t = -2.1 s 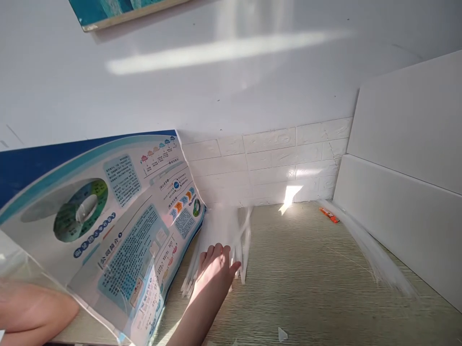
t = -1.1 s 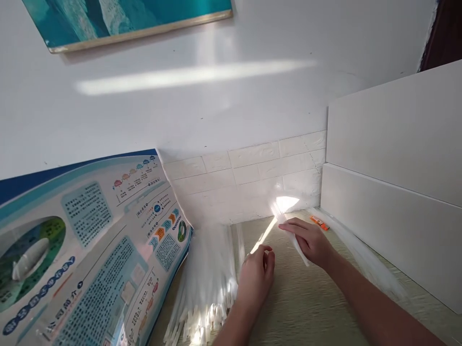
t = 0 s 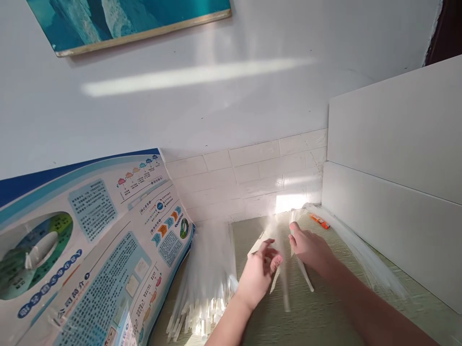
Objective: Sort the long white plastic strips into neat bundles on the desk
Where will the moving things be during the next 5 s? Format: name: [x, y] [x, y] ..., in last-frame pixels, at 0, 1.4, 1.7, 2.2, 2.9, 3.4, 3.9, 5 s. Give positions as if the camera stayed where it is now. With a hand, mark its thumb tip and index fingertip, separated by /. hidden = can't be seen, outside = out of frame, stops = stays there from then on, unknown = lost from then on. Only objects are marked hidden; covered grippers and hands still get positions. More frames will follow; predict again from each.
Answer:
small bundle of white plastic strips: [300, 258] [306, 249] [306, 249] hidden hidden hidden hidden hidden
small bundle of white plastic strips: hidden [302, 259] [302, 259] [302, 259] [305, 269] hidden hidden hidden
small bundle of white plastic strips: hidden [243, 255] [255, 232] [308, 219] [296, 257] hidden hidden hidden
small bundle of white plastic strips: hidden hidden hidden hidden hidden [234, 269] [235, 267] [262, 250]
right hand: [294, 236]/[294, 236] [263, 260]/[261, 251] [263, 256]/[257, 246] [305, 243]/[302, 228] [295, 239]/[301, 228] [296, 241]/[299, 231] [300, 238]/[299, 234] [300, 236]/[298, 236]

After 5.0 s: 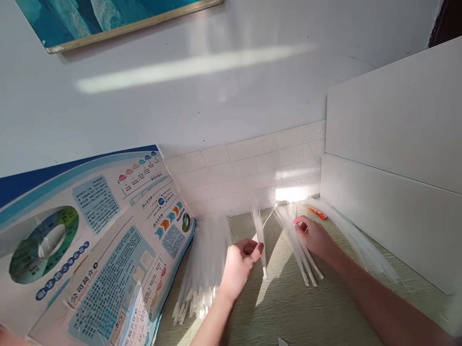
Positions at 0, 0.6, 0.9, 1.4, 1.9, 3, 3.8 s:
small bundle of white plastic strips: [260, 240] [292, 252] [292, 250] [291, 255] [291, 255] hidden hidden
small bundle of white plastic strips: hidden hidden hidden hidden [234, 251] [284, 246] [283, 248]
left hand: [263, 242]/[262, 256] [302, 291]/[300, 266] [311, 299]/[294, 252] [276, 266]/[274, 254] [240, 264]/[233, 271] [301, 283]/[290, 265] [236, 272]/[235, 265]

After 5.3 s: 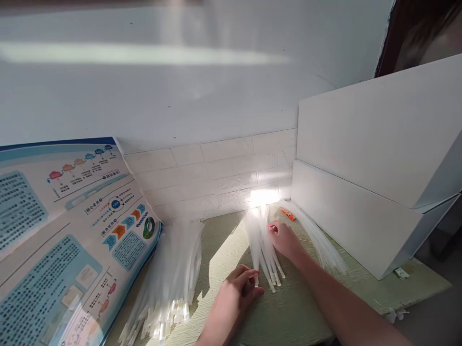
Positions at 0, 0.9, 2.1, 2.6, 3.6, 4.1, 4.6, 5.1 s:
small bundle of white plastic strips: hidden hidden [192, 269] [192, 263] [240, 257] [217, 259] hidden hidden
left hand: [260, 288]/[262, 277] [263, 295]/[261, 279] [186, 288]/[180, 304] [194, 271]/[188, 273] [228, 293]/[231, 289] [210, 291]/[217, 278] [240, 302]/[245, 287] [246, 283]/[248, 261]
right hand: [270, 231]/[267, 229] [261, 240]/[256, 239] [264, 239]/[260, 239] [264, 239]/[259, 239] [255, 247]/[246, 238] [230, 254]/[226, 266] unknown

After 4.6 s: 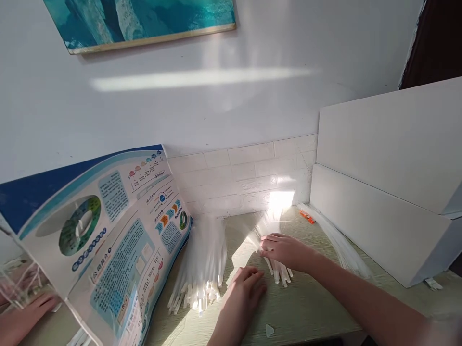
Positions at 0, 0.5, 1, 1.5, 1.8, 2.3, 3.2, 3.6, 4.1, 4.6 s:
small bundle of white plastic strips: hidden hidden hidden [213, 259] [211, 255] [239, 232] [266, 228] [272, 233] [272, 236] [274, 236]
left hand: [263, 287]/[267, 275] [267, 272]/[269, 254] [215, 287]/[211, 287] [207, 285]/[208, 286] [205, 272]/[203, 269] [228, 265]/[225, 266] [250, 226]/[249, 237] [246, 226]/[246, 238] [251, 232]/[249, 233] [245, 229]/[246, 231]

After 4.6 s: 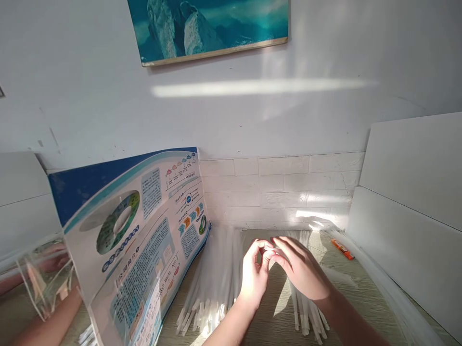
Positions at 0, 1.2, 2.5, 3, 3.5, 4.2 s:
small bundle of white plastic strips: [307, 266] [308, 269] [307, 266] [285, 243] [289, 257] [296, 281]
left hand: [272, 248]/[272, 251] [275, 252]/[274, 252] [277, 256]/[277, 258] [264, 253]/[265, 250] [274, 266]/[284, 262] [289, 278]/[291, 270]
right hand: [277, 254]/[272, 243] [279, 254]/[279, 268] [283, 254]/[277, 255] [281, 249]/[280, 229] [292, 253]/[279, 251] [300, 248]/[300, 246]

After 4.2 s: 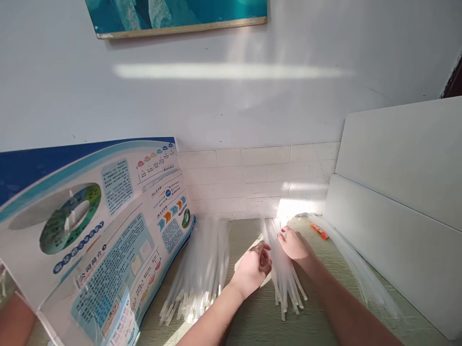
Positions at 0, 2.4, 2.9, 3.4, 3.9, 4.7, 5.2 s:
small bundle of white plastic strips: hidden hidden hidden hidden [208, 270] [292, 241] [301, 244]

